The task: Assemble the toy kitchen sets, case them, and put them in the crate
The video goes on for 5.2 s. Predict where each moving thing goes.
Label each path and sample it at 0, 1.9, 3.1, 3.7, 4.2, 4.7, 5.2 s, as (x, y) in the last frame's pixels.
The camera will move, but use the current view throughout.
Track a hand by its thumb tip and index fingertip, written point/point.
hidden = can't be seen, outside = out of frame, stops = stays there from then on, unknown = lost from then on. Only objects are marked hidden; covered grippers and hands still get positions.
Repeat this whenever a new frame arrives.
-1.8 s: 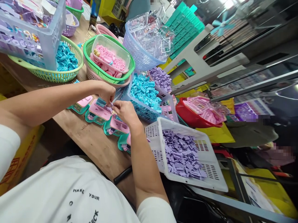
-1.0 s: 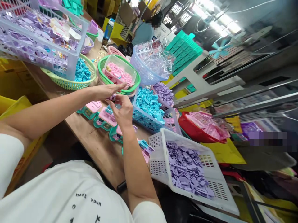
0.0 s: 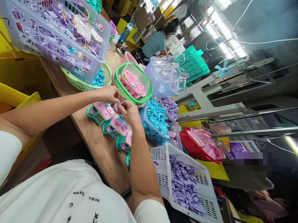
left hand: (118, 103)/(116, 103) (128, 90)/(130, 89) (128, 77)/(128, 67) (128, 74)/(131, 72) (134, 74)/(134, 72) (136, 75)/(137, 72) unknown
right hand: (117, 104)/(118, 108) (133, 89)/(131, 91) (131, 92)/(124, 90) (138, 72)/(135, 76) (140, 70)/(139, 72) (133, 76)/(133, 73) (143, 70)/(144, 70)

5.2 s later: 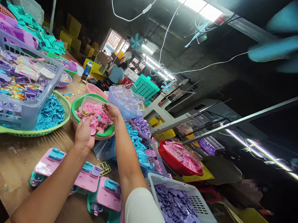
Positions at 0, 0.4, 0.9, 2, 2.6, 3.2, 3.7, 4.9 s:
right hand: (105, 104)/(105, 105) (100, 103)/(101, 105) (100, 112)/(100, 112) (129, 117)/(129, 122) outside outside outside outside

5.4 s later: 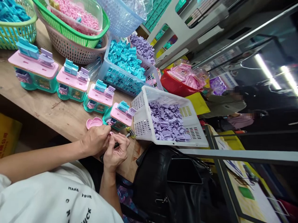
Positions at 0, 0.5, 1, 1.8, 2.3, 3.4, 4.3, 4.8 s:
pink round toy sink: hidden (116, 122) (119, 113) stops
pink round toy sink: hidden hidden hidden (93, 125) (93, 126) (101, 133) (105, 137) (104, 137)
left hand: (109, 133)/(107, 136) (121, 120)/(111, 124) (115, 112)/(118, 113) (92, 122)/(90, 120) (95, 123)/(94, 124) (104, 131)/(103, 132) (101, 137)/(108, 136) (100, 138)/(107, 137)
right hand: (113, 136)/(110, 137) (115, 126)/(116, 122) (119, 116)/(117, 114) (110, 136)/(111, 138) (109, 133)/(106, 131) (106, 134)/(106, 136) (106, 137)/(105, 140) (103, 135)/(105, 139)

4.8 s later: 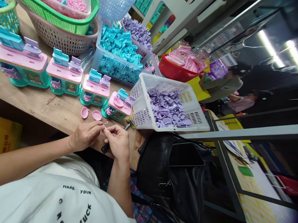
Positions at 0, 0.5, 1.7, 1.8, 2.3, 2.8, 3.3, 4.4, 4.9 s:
pink round toy sink: (103, 130) (93, 117) (93, 86) stops
pink round toy sink: (97, 115) (97, 115) (97, 115) (97, 115) (96, 118) (96, 122) (96, 123) hidden (76, 106)
tiny pink toy faucet: (104, 129) (95, 114) hidden hidden hidden hidden hidden hidden hidden
left hand: (99, 130)/(106, 129) (94, 114)/(95, 115) (89, 111)/(94, 109) (93, 117)/(95, 115) (98, 118)/(98, 120) (95, 119)/(98, 117) (96, 121)/(94, 122) (95, 124)/(94, 128) (76, 99)/(75, 105)
right hand: (101, 128)/(104, 131) (95, 116)/(96, 118) (103, 117)/(99, 115) (106, 125)/(102, 124) (104, 121)/(100, 122) (106, 123)/(103, 122) (100, 123)/(97, 122) (100, 124)/(97, 126) (75, 110)/(75, 105)

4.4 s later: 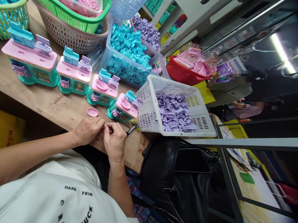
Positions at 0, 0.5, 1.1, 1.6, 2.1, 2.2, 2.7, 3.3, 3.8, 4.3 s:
pink round toy sink: hidden (83, 105) (60, 68) (66, 68) stops
pink round toy sink: (92, 112) (92, 112) (92, 112) (92, 112) (93, 114) (92, 116) (98, 123) (95, 119) (96, 120) (94, 118)
left hand: (101, 124)/(100, 129) (84, 99)/(83, 105) (57, 75)/(61, 76) (64, 86)/(69, 80) (94, 112)/(93, 114) (94, 113)/(92, 114) (107, 122)/(101, 122) (104, 117)/(99, 118) (102, 117)/(98, 117) (95, 117)/(96, 119)
right hand: (107, 124)/(103, 127) (83, 110)/(83, 105) (64, 75)/(68, 79) (88, 92)/(84, 89) (115, 132)/(113, 133) (115, 133)/(113, 133) (109, 117)/(106, 117) (102, 120)/(99, 117) (105, 119)/(103, 120) (100, 118)/(98, 119)

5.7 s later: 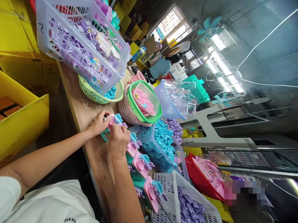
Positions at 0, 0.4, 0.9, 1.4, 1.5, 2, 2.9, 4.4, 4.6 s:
lavender basket of purple parts: (84, 46) (84, 46) (84, 46) (83, 40) (82, 44) (78, 26) stops
pink round toy sink: (111, 124) (111, 128) hidden hidden hidden (110, 131) stops
left hand: (112, 115)/(111, 115) (112, 118)/(112, 118) (109, 122)/(110, 121) (103, 70)/(100, 61) (103, 52)/(94, 52) (79, 8)/(68, 29) (104, 73)/(104, 73) stops
right hand: (112, 125)/(110, 127) (114, 129)/(111, 127) (112, 135)/(107, 131) (108, 136)/(107, 128) (108, 137)/(107, 128) (122, 106)/(117, 106) (110, 89)/(104, 84) (107, 91)/(105, 89) (109, 82)/(109, 84)

